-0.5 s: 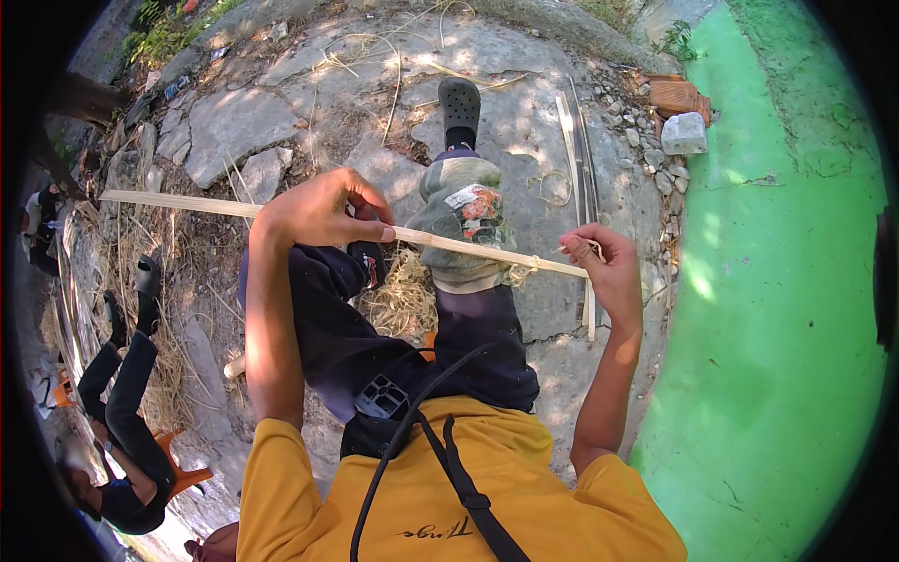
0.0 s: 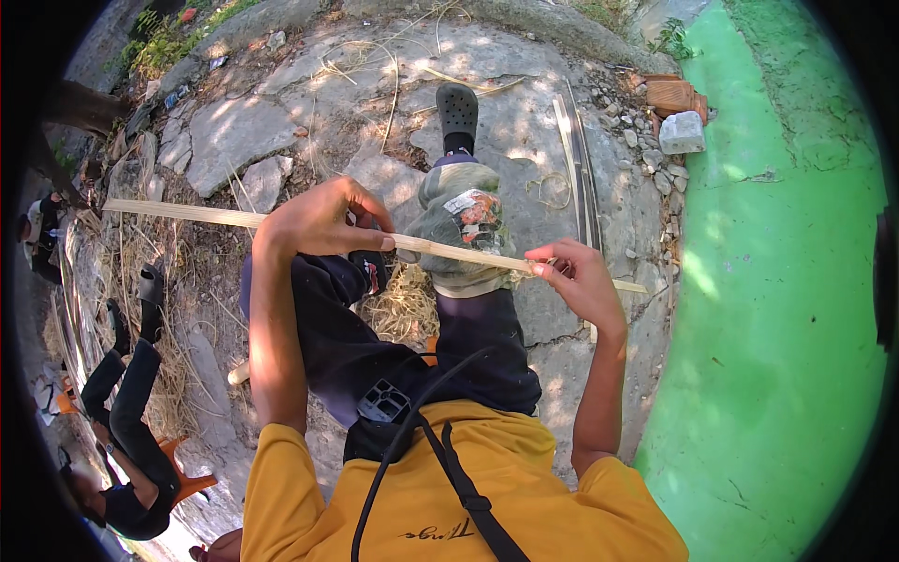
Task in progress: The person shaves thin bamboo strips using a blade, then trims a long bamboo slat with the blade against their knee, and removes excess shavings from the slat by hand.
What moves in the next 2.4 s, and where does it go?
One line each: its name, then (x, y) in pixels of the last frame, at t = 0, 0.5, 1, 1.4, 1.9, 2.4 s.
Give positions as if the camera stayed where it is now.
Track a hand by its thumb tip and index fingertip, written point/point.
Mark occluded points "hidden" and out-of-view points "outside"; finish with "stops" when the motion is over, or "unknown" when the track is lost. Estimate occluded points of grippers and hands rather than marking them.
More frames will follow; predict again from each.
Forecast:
long bamboo slat: (382, 239) (377, 232) (365, 232) (362, 230) (385, 212) (421, 212)
left hand: (385, 241)/(387, 232) (386, 235)/(387, 227) (382, 231)/(379, 223) (380, 233)/(376, 222) (374, 216)/(366, 206) (396, 225)/(414, 207)
right hand: (537, 264)/(533, 253) (532, 258)/(532, 253) (523, 246)/(527, 239) (532, 234)/(533, 234) (520, 279)/(527, 276) (500, 342)/(516, 337)

